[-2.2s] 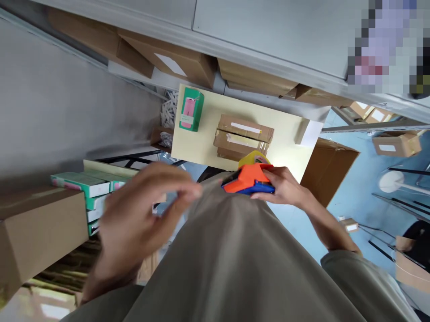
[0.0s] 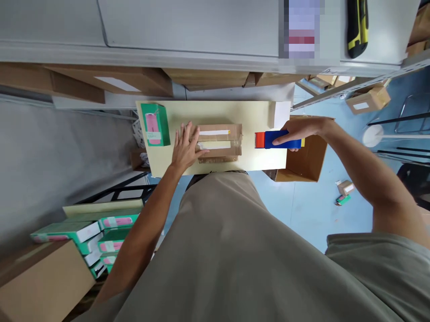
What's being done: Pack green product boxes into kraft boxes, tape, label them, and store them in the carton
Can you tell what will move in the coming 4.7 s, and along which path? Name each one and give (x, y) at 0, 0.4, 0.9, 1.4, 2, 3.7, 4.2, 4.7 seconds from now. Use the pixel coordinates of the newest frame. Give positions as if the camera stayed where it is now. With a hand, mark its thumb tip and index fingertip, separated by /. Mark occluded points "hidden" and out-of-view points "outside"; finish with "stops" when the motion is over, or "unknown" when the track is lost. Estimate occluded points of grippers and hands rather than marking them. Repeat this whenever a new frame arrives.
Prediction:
orange and blue tape dispenser: (278, 140) (262, 140) (254, 139) (219, 18) (200, 0) stops
small kraft box: (218, 142) (218, 143) (218, 143) (206, 166) (212, 146) (213, 136) (215, 140) (214, 143)
left hand: (209, 150)/(199, 128) (210, 148)/(198, 129) (209, 147)/(200, 129) (214, 97)/(201, 48) (183, 134)/(177, 124) (174, 134)/(181, 127) (204, 156)/(193, 135) (195, 154)/(177, 142)
right hand: (271, 146)/(285, 146) (255, 146)/(265, 145) (250, 144)/(256, 142) (208, 77)/(223, 57) (218, 86)/(232, 50) (249, 133)/(240, 131) (221, 145)/(241, 130) (238, 141)/(234, 145)

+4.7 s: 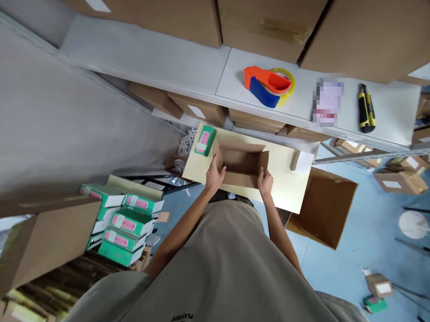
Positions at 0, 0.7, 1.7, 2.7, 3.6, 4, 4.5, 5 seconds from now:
small kraft box: (242, 165) (169, 221) (76, 270) (77, 270) (85, 264) (91, 263) (88, 262) (85, 261)
crumpled paper ball: hidden hidden hidden (33, 248) (106, 234) stops
crumpled paper ball: hidden hidden outside outside outside outside outside (72, 293)
left hand: (227, 166)/(217, 154) (136, 253)/(118, 244) (37, 320)/(22, 320) (42, 315)/(25, 314) (50, 313)/(28, 311) (54, 310)/(39, 304) (54, 309)/(38, 304) (63, 306)/(51, 298)
right hand: (263, 167)/(257, 171) (187, 218)/(198, 207) outside (6, 280)/outside (31, 276)/(33, 267) outside outside (82, 255)/(70, 235)

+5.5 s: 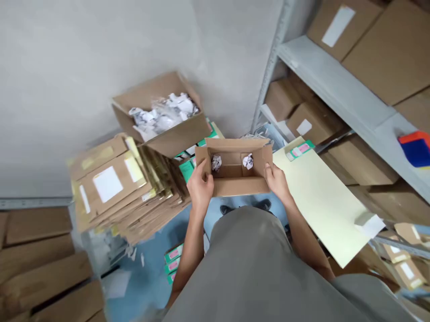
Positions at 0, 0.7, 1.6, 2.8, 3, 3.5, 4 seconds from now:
small kraft box: (235, 166) (329, 184) (331, 181) (318, 179) (318, 179) (318, 179) (325, 175)
green product box: (300, 150) (300, 150) hidden (329, 177) (322, 177) (336, 172) (336, 172)
left hand: (206, 174)/(207, 159) (309, 173)/(315, 166) unknown
right hand: (265, 165)/(261, 166) (360, 202)/(352, 208) (342, 191)/(339, 185) (329, 192)/(336, 181) (324, 190)/(326, 182) (350, 193)/(351, 194) (326, 194)/(325, 190)

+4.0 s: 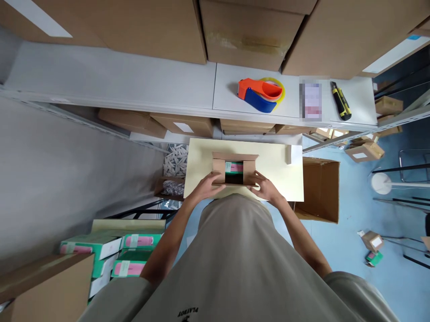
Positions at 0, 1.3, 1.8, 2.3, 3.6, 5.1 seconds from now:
orange and blue tape dispenser: (261, 94) (261, 94) (261, 92) (255, 155) (247, 184) (250, 163)
small kraft box: (234, 170) (241, 166) stops
left hand: (225, 187)/(224, 175) (225, 164)/(227, 160) (248, 129)/(250, 122) (249, 172)/(247, 167) (243, 176)/(240, 175) (221, 162)/(220, 164)
right hand: (248, 188)/(246, 180) (260, 159)/(259, 158) (253, 104)/(261, 93) (251, 165)/(245, 162) (246, 199)/(243, 184) (242, 170)/(256, 169)

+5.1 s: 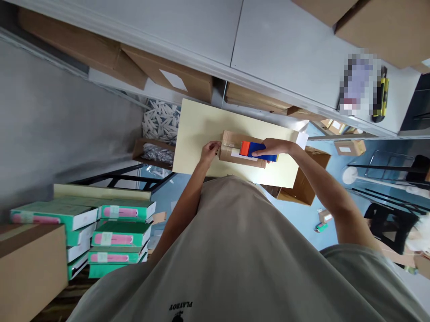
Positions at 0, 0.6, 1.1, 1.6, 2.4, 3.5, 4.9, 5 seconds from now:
orange and blue tape dispenser: (259, 150) (265, 156) (306, 167) (285, 163) (287, 168) (282, 167) (264, 214) (265, 212)
small kraft box: (241, 149) (250, 154) (253, 153) (253, 153) (251, 152) (240, 150) stops
left hand: (221, 140)/(218, 141) (238, 143)/(239, 133) (243, 145)/(241, 134) (246, 147)/(241, 135) unknown
right hand: (250, 158)/(263, 159) (256, 164)/(260, 163) (300, 173)/(308, 175) (276, 168)/(283, 168) (271, 157)/(274, 155) (273, 169)/(278, 165) (263, 217)/(260, 205) (264, 216)/(262, 206)

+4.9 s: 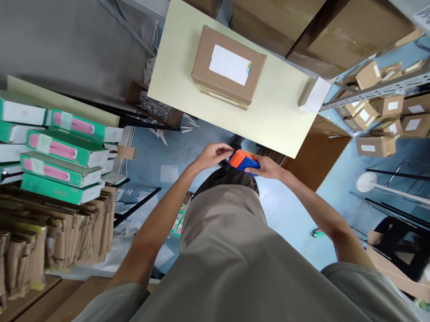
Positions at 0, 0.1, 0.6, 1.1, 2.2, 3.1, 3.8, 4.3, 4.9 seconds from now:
orange and blue tape dispenser: (245, 162) (247, 161) (260, 158) (268, 116) (254, 124) (244, 93) (284, 96) (245, 81) (271, 59)
small kraft box: (228, 68) (228, 68) (228, 68) (228, 68) (222, 50) hidden (224, 52) (214, 30) (211, 36)
left hand: (235, 155)/(234, 153) (237, 154)/(234, 154) (236, 145)/(233, 148) (233, 102)/(229, 105) (226, 81)/(215, 73) unknown
right hand: (244, 170)/(245, 160) (246, 169)/(248, 162) (259, 166)/(262, 160) (259, 125)/(270, 118) (244, 135)/(248, 135) (239, 108)/(234, 105) (267, 109)/(272, 107) (239, 97)/(231, 98) (254, 77)/(259, 75)

